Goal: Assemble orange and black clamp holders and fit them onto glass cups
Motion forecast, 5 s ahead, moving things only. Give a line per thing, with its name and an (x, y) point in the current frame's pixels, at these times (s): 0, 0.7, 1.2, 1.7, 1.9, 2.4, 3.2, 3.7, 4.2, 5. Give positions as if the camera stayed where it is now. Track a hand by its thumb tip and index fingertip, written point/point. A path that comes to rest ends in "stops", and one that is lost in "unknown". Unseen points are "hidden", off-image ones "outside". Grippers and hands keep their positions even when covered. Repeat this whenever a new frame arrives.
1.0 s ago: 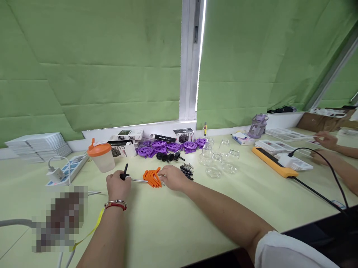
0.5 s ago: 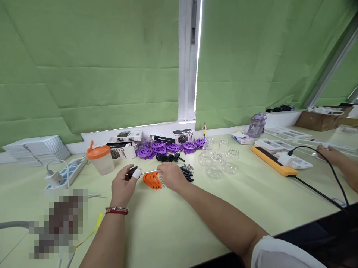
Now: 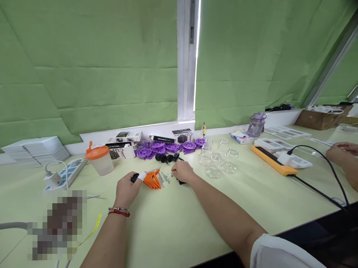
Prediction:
black clamp handle with metal rod: (135, 177) (145, 187) (153, 194) (155, 196) stops
left hand: (144, 173)/(141, 179) (154, 180)/(149, 188) (162, 189)/(157, 196) stops
right hand: (172, 172)/(173, 176) (175, 172)/(173, 173) (182, 187)/(183, 185) (181, 187)/(182, 185) (181, 187)/(182, 186) (181, 186)/(181, 186) (180, 185)/(183, 190) (180, 184)/(184, 192) (180, 182)/(185, 188) (180, 182)/(181, 184)

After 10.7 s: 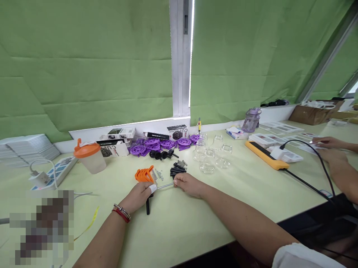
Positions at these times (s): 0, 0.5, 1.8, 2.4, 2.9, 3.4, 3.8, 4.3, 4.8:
black clamp handle with metal rod: (148, 194) (148, 194) (147, 193) (146, 192) (142, 179) (140, 176) (161, 147) stops
left hand: (156, 187)/(150, 194) (155, 187)/(150, 194) (156, 196)/(154, 196) (153, 197)/(153, 193) (149, 177)/(145, 175) (148, 175)/(141, 172) (149, 176)/(141, 167) stops
right hand: (174, 181)/(176, 187) (174, 181)/(175, 187) (174, 182)/(176, 187) (174, 181)/(176, 186) (163, 192)/(164, 190) (150, 182)/(154, 183) (166, 152)/(168, 155) (165, 153)/(168, 156) (168, 153)/(170, 155)

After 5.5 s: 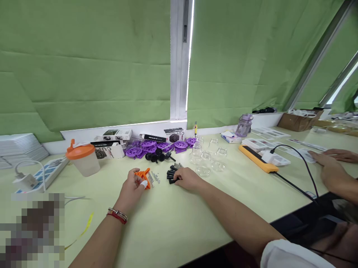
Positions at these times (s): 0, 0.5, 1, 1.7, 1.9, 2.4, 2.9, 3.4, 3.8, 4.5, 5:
black plastic clamp lever: (173, 180) (166, 189) (159, 195) (158, 197) (157, 196) (158, 197) (158, 197) (157, 197) (156, 196) (155, 196) (155, 192)
left hand: (145, 182)/(141, 171) (159, 197)/(160, 185) (162, 192)/(160, 194) (161, 192)/(158, 194) (160, 192)/(158, 194) (161, 192)/(158, 195) (160, 192)/(157, 195) (160, 192)/(157, 194) (159, 193)/(157, 195) (159, 193)/(156, 195) (160, 194)/(159, 194)
right hand: (176, 184)/(175, 182) (169, 192)/(168, 190) (172, 174)/(168, 175) (182, 170)/(176, 170) (182, 170)/(176, 171) (180, 169)/(176, 170) (180, 169)/(176, 170) (176, 164)/(174, 165) (177, 166)/(174, 167) (176, 167)/(175, 165) (170, 165)/(170, 167)

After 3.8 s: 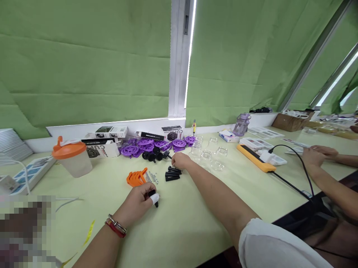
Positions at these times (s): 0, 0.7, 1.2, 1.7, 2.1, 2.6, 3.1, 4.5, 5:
black plastic clamp lever: (154, 199) (154, 199) (153, 194) (155, 194) (156, 194) (157, 192) (155, 194) stops
right hand: (176, 166)/(173, 166) (175, 166)/(173, 164) (169, 165)/(168, 167) (158, 188)/(157, 190) (160, 188)/(157, 190) (160, 187)/(157, 190) (186, 168)/(180, 165) (187, 171)/(183, 169) (181, 168)/(177, 164)

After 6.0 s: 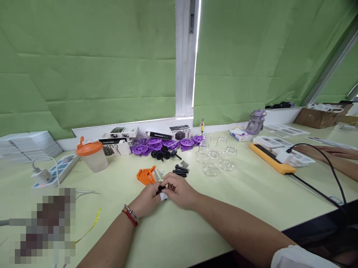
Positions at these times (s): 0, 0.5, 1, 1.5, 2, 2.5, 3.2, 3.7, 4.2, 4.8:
black plastic clamp lever: (162, 190) (168, 200) (167, 202) stops
black plastic clamp lever: hidden hidden hidden (177, 177) (167, 181) (170, 191) (169, 192) stops
left hand: (168, 194)/(169, 194) (166, 195)/(166, 191) (160, 196)/(162, 197) (159, 192)/(159, 191) (161, 186)/(164, 180) (169, 188)/(171, 189) (173, 194)/(173, 195) stops
right hand: (165, 190)/(162, 189) (164, 191)/(165, 189) (168, 189)/(168, 186) (179, 181)/(176, 176) (170, 184)/(169, 184) (180, 165)/(177, 166) (183, 165)/(181, 165) stops

